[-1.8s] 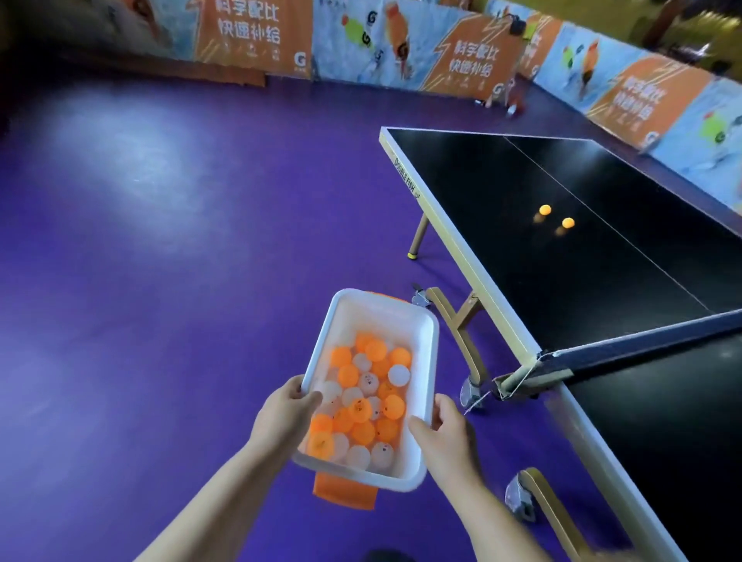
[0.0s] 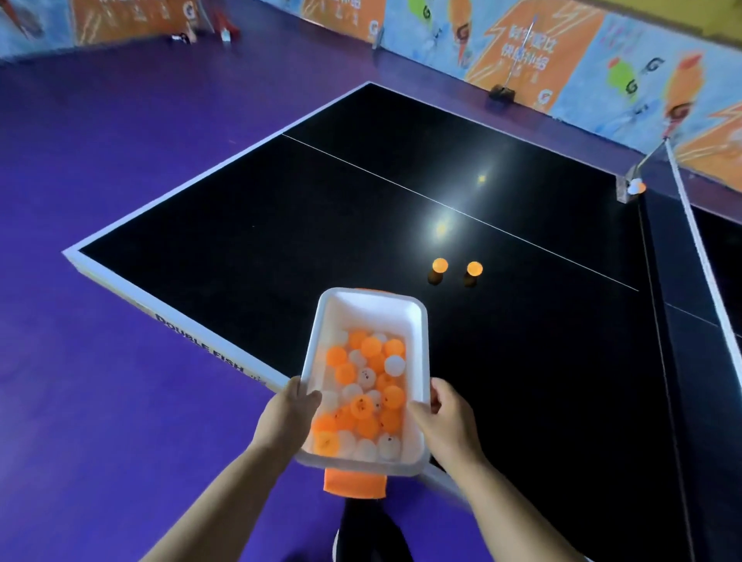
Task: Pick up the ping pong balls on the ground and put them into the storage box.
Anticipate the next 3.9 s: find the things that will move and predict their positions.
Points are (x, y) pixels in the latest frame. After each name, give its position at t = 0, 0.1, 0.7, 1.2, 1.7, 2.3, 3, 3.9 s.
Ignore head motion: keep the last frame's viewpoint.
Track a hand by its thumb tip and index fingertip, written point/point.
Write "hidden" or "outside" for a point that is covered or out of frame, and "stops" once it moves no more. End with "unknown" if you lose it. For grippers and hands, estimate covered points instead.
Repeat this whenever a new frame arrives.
clear storage box with orange latches: (365, 382) (368, 362) (388, 274) (385, 280) (383, 282) (382, 280) (207, 273) outside
orange ping pong ball: (474, 269) (474, 269) (474, 269) (470, 268) (449, 260) (418, 248) hidden hidden
orange ping pong ball: (439, 265) (439, 265) (439, 265) (439, 265) (439, 265) (404, 232) hidden hidden
right hand: (409, 402)/(414, 387) (410, 379)/(414, 367) (420, 284)/(423, 279) (470, 262)/(467, 251) (454, 246)/(456, 256) (403, 230)/(406, 214) (229, 215)/(212, 207) outside

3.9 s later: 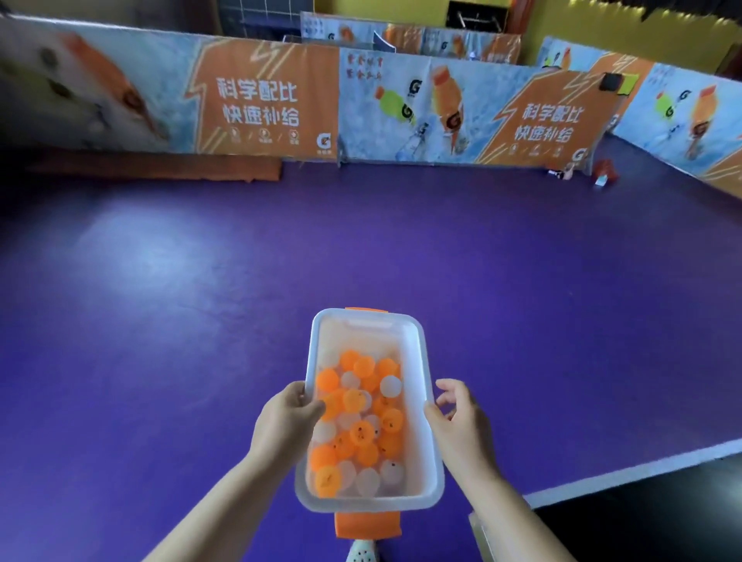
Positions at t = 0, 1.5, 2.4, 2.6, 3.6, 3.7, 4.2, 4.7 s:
clear storage box with orange latches: (369, 410) (571, 240) (709, 217) (735, 228) outside outside outside outside
left hand: (318, 406)/(319, 407) (556, 216)/(557, 215) (695, 197)/(699, 203) (722, 209)/(725, 211) outside outside outside outside
right hand: (426, 402)/(434, 385) (600, 250)/(610, 250) (731, 223)/outside outside outside outside outside outside

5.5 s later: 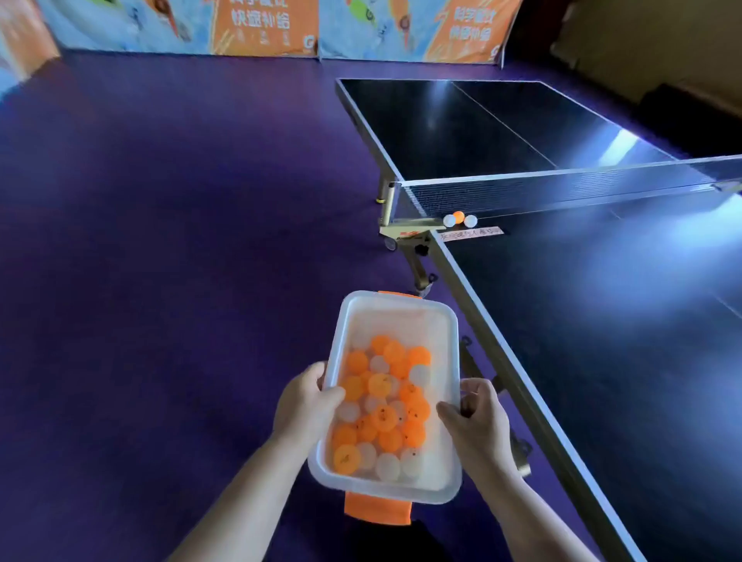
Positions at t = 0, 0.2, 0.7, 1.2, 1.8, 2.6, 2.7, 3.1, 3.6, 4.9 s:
clear storage box with orange latches: (390, 397) (427, 344) (497, 252) (539, 228) (542, 229) (549, 224) stops
orange ping pong ball: (458, 217) (458, 217) (458, 217) (458, 217) (458, 217) (458, 217) (458, 217) (456, 215) (515, 170) hidden
white ping pong ball: (449, 220) (449, 220) (449, 220) (449, 220) (449, 220) (450, 218) (449, 221) (443, 235) (467, 211) hidden
white ping pong ball: (471, 220) (471, 220) (471, 220) (471, 220) (471, 220) (466, 221) (470, 216) (490, 201) (520, 179) hidden
left hand: (337, 393)/(341, 394) (383, 331)/(383, 334) (473, 232)/(478, 227) (526, 197)/(526, 199) (536, 198)/(533, 206) (448, 225)/(457, 205) (449, 236)/(457, 220) (442, 237)/(445, 225) (473, 207)/(471, 201) (516, 214)/(512, 219)
right hand: (438, 406)/(452, 390) (468, 352)/(480, 341) (533, 260)/(540, 260) (568, 230)/(565, 233) (564, 244)/(585, 248) (468, 216)/(471, 215) (471, 214)/(475, 208) (457, 209)/(467, 210) (510, 169)/(519, 161) (579, 229)/(582, 222)

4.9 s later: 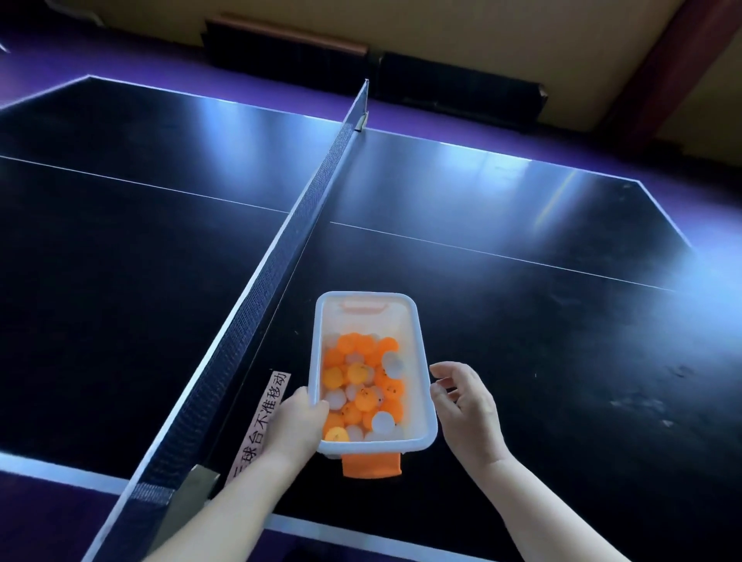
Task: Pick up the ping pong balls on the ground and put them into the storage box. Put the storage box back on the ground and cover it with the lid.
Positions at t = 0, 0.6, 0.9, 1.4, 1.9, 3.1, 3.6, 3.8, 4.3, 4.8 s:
clear storage box with orange latches: (370, 374) (488, 469) outside outside outside outside outside stops
blue lid with orange handle: hidden hidden hidden (570, 510) (570, 510) (570, 510) (570, 510) (570, 510) (567, 520) (525, 556)
left hand: (320, 402)/(318, 409) (456, 532)/(463, 552) outside outside outside outside outside outside outside outside
right hand: (433, 385)/(427, 372) (551, 450)/(549, 449) outside outside outside outside outside outside (612, 557)/outside outside

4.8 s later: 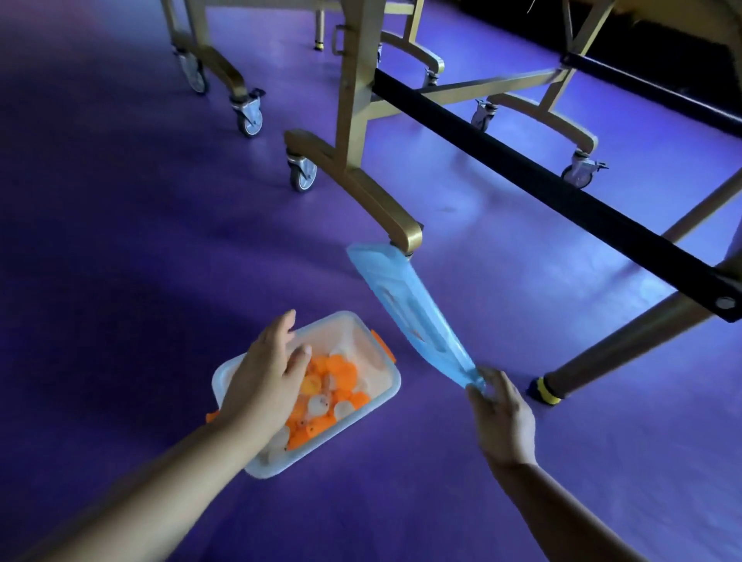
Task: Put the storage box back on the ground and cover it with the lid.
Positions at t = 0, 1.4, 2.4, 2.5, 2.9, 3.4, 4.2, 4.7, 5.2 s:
clear storage box with orange latches: (308, 390) (273, 405) (275, 401) (274, 401) (274, 402) (291, 400) (443, 330) (431, 312) (419, 296)
blue lid with orange handle: (415, 315) (283, 390) (283, 389) (282, 390) (280, 390) (296, 387) (450, 316) (439, 299) (428, 283)
left hand: (304, 341)/(292, 307) (183, 407)/(184, 381) (185, 414)/(182, 388) (185, 415)/(180, 387) (185, 406)/(178, 375) (195, 389)/(191, 359) (359, 309)/(363, 293) (317, 299)/(330, 293) (300, 315)/(313, 307)
right hand: (474, 385)/(473, 372) (359, 397)/(360, 374) (356, 384)/(360, 384) (356, 384)/(360, 389) (356, 384)/(360, 379) (359, 389)/(367, 388) (440, 362)/(448, 360) unknown

